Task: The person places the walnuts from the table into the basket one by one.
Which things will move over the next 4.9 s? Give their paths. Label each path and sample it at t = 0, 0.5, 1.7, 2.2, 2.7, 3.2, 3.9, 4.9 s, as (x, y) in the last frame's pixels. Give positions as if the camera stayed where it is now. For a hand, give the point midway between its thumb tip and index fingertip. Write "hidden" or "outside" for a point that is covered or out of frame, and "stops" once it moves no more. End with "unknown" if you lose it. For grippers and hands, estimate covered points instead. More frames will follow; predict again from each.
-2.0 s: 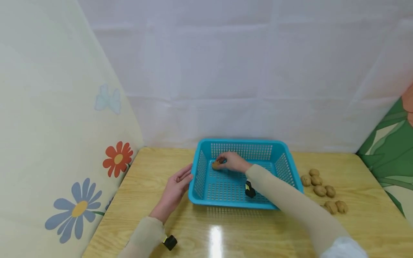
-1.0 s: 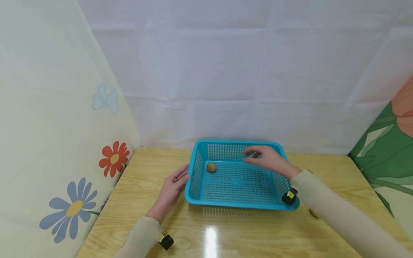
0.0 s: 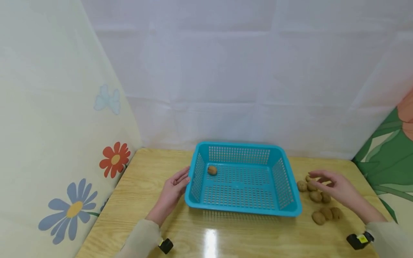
brown walnut: (336, 213) (336, 213) (336, 213) (336, 211) (331, 203) (320, 192) (283, 174) (242, 161)
right hand: (303, 178) (324, 194) (330, 212) (329, 209) (326, 202) (312, 189) (276, 172) (234, 162)

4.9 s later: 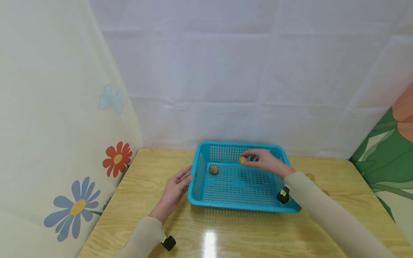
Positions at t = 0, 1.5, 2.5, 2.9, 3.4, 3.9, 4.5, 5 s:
brown walnut: (243, 160) (221, 169) stops
right hand: (235, 161) (216, 167) (254, 165) (273, 170) (296, 180) (316, 190) (317, 194) (319, 193)

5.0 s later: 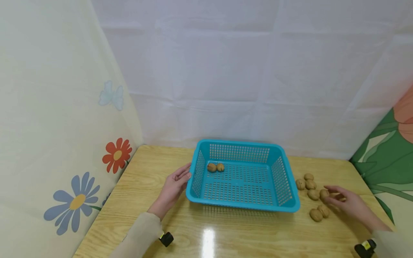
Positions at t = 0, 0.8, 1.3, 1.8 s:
brown walnut: (325, 194) (311, 183) (288, 170) (263, 161)
right hand: (317, 192) (304, 180) (281, 169) (255, 162)

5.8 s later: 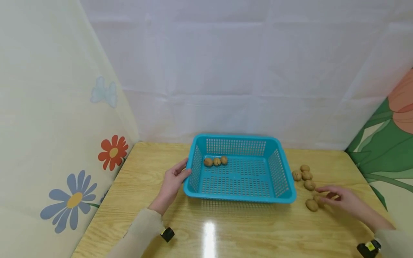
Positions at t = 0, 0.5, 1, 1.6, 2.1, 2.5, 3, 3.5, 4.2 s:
brown walnut: (319, 200) (319, 200) (320, 200) (318, 188) (302, 176) (284, 164) (262, 153) (246, 150) (233, 159)
right hand: (311, 196) (309, 200) (313, 200) (311, 188) (296, 174) (276, 164) (254, 153) (238, 150) (225, 158)

